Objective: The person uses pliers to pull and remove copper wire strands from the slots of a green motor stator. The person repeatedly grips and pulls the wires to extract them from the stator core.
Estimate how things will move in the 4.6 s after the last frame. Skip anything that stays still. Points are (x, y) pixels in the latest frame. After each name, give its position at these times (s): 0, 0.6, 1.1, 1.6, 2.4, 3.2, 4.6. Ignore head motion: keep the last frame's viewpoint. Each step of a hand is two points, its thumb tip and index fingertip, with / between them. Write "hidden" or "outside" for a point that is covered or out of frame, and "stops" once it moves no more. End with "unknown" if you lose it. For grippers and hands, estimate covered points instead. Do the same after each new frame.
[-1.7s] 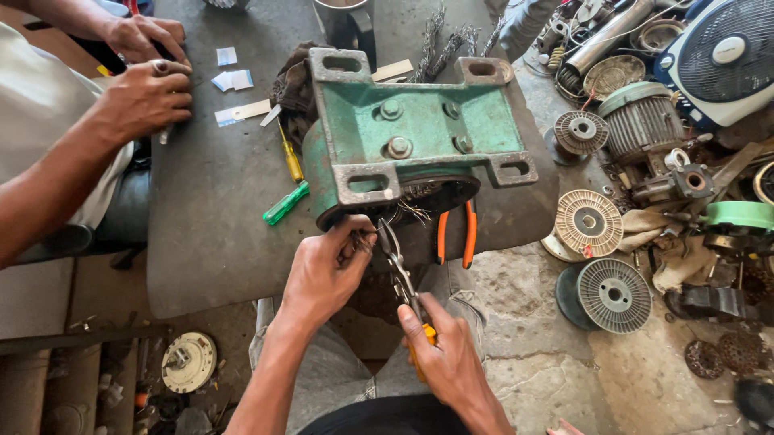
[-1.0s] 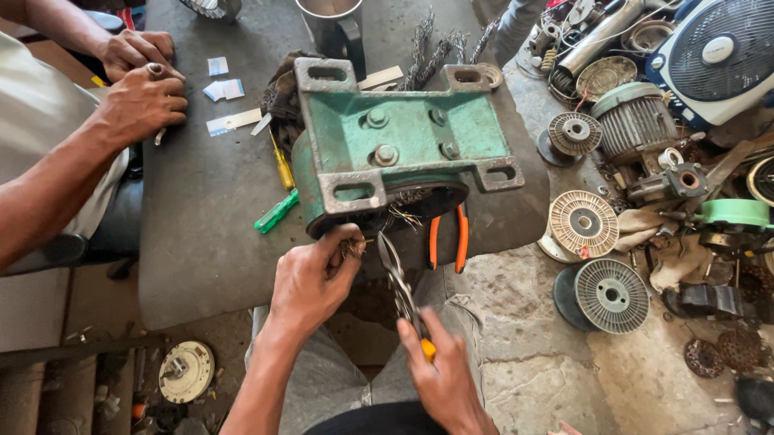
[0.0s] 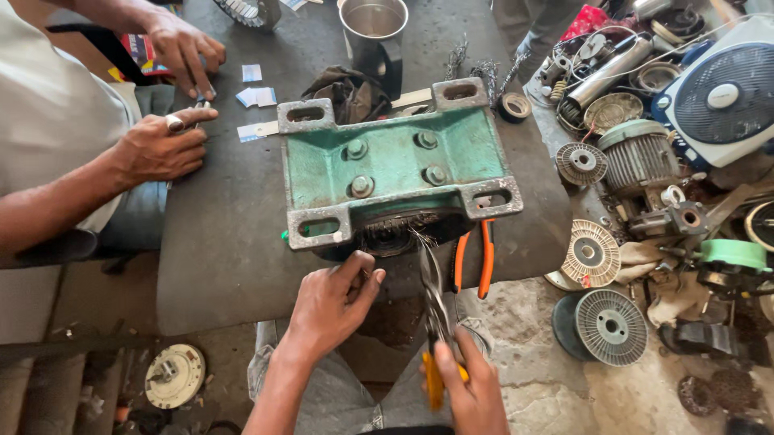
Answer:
yellow-handled metal snips: (439, 329) (589, 267) (549, 126) (533, 112) (534, 289) (488, 260) (474, 344)
green motor stator housing: (394, 173) (416, 164) (419, 152) (402, 153) (397, 154) (381, 155) (390, 149)
left hand: (380, 273)/(366, 270) (405, 265)/(391, 255) (395, 259)/(386, 249) (391, 262)/(391, 252) (385, 257)/(388, 240) (394, 240)/(394, 238) (399, 247)/(401, 234)
right hand: (444, 355)/(441, 339) (562, 252)/(568, 236) (501, 135)/(541, 102) (492, 135)/(515, 90) (491, 294)/(513, 266) (455, 262)/(500, 252) (451, 362)/(465, 340)

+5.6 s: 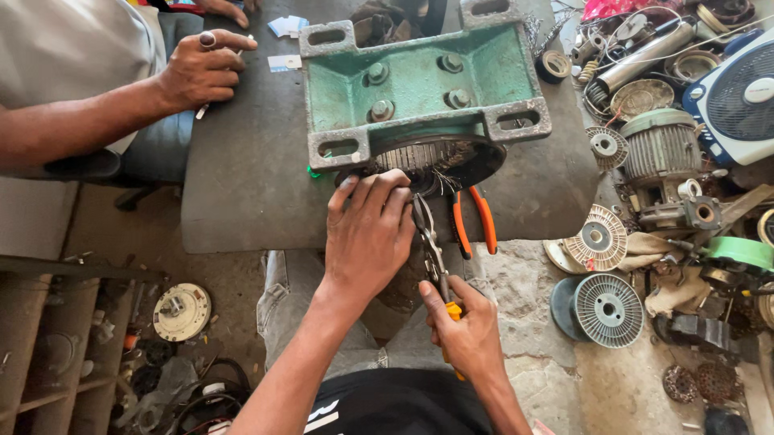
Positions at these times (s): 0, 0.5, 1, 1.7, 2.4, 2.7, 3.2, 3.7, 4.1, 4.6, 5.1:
yellow-handled metal snips: (439, 278) (457, 314) (458, 258) (455, 285) (459, 273) (454, 269) (439, 263) (444, 298) (453, 257) (458, 281) (449, 281)
left hand: (408, 206)/(406, 194) (411, 215)/(407, 200) (403, 229)/(398, 207) (411, 215)/(413, 201) (421, 208)/(419, 191) (416, 210)/(410, 189) (409, 212)/(404, 189) (407, 215)/(402, 197) (405, 210)/(399, 199) (405, 209)/(406, 195) (412, 212)/(405, 196)
right hand: (422, 287)/(430, 306) (435, 323)/(446, 338) (445, 271)/(443, 285) (445, 296)/(449, 310) (448, 283)/(454, 297) (441, 281)/(449, 297) (426, 274)/(435, 290) (431, 309)/(440, 318) (444, 272)/(442, 282) (450, 292)/(452, 300) (438, 289)/(443, 309)

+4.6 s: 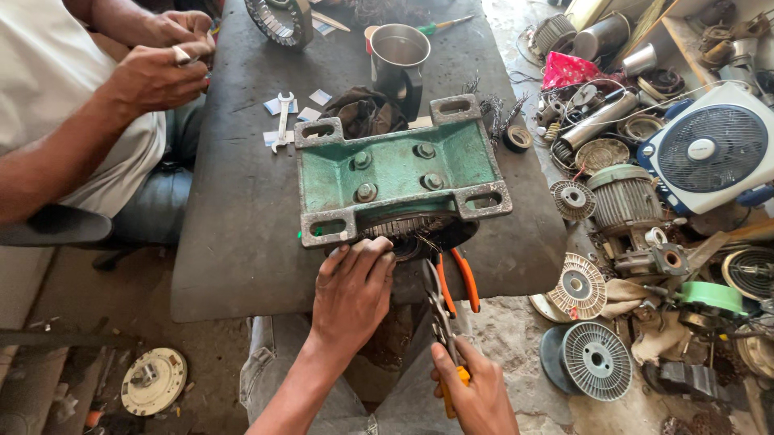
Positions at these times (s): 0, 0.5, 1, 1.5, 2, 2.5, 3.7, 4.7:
yellow-handled metal snips: (444, 337) (435, 337) (419, 328) (409, 318) (407, 326) (420, 364) (451, 364) (461, 309)
green motor stator housing: (397, 180) (399, 180) (394, 176) (384, 170) (381, 174) (390, 179) (383, 179) (397, 166)
left hand: (390, 267)/(391, 254) (396, 270)/(390, 255) (388, 276)/(384, 252) (382, 270)/(376, 246) (383, 274)/(377, 250) (381, 288)/(377, 263) (404, 280)/(408, 254) (402, 274)/(391, 256)
right hand: (437, 348)/(439, 357) (424, 346)/(430, 367) (407, 339)/(420, 354) (398, 330)/(415, 335) (397, 339)/(414, 343) (407, 372)/(426, 368) (437, 374)/(447, 391) (443, 320)/(470, 320)

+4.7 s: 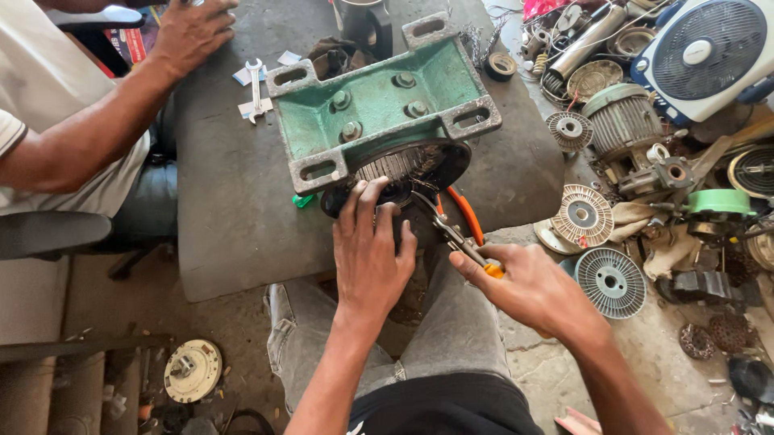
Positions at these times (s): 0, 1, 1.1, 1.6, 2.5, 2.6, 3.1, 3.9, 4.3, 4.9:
yellow-handled metal snips: (468, 250) (433, 272) (431, 272) (426, 279) (491, 267) (509, 274) (455, 320) (437, 288) stops
left hand: (404, 226)/(391, 209) (395, 235)/(381, 210) (393, 234)/(380, 209) (392, 236)/(380, 207) (388, 241)/(379, 222) (389, 235)/(379, 218) (388, 221)/(382, 208) (390, 222)/(386, 210) stops
right hand: (452, 262)/(479, 261) (424, 287)/(441, 275) (421, 287)/(437, 282) (416, 294)/(434, 299) (482, 266)/(467, 265) (501, 277)/(484, 274) (452, 331)/(451, 338) (431, 293)/(442, 320) (437, 295)/(445, 318) (431, 299)/(449, 326)

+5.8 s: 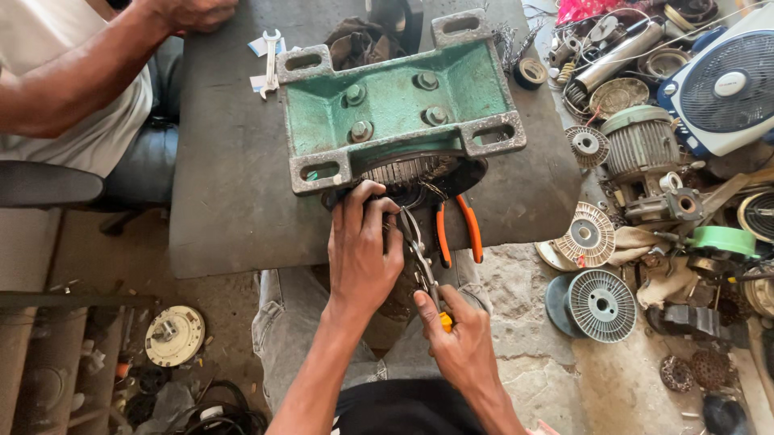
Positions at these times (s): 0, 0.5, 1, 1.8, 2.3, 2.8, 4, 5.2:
yellow-handled metal snips: (427, 284) (432, 300) (451, 300) (429, 281) (428, 282) (429, 288) (476, 316) (425, 283)
green motor stator housing: (395, 114) (402, 111) (407, 113) (398, 113) (397, 112) (404, 123) (417, 124) (401, 120)
right hand: (419, 295)/(430, 318) (423, 308)/(436, 332) (443, 305)/(439, 321) (418, 291)/(424, 312) (416, 293)/(431, 311) (419, 301)/(436, 319) (464, 323)/(458, 317) (417, 293)/(429, 320)

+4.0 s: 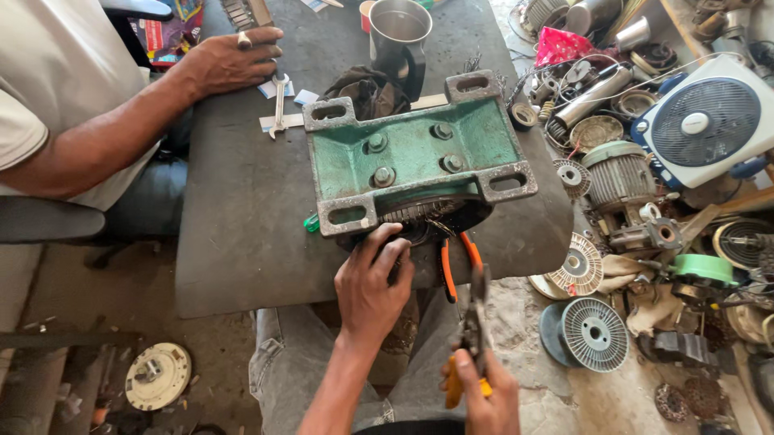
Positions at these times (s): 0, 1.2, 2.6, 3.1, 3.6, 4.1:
yellow-handled metal snips: (473, 348) (422, 315) (440, 304) (452, 320) (473, 289) (463, 294)
green motor stator housing: (415, 162) (399, 158) (405, 151) (402, 150) (417, 150) (421, 148)
left hand: (406, 253)/(402, 241) (396, 253)/(392, 240) (407, 258)/(405, 221) (407, 244)/(407, 229) (413, 250)/(410, 228) (414, 250)/(409, 215)
right hand: (462, 355)/(455, 349) (415, 325)/(427, 353) (434, 307)/(430, 325) (444, 323)/(446, 337) (460, 302)/(484, 306) (454, 309)/(467, 291)

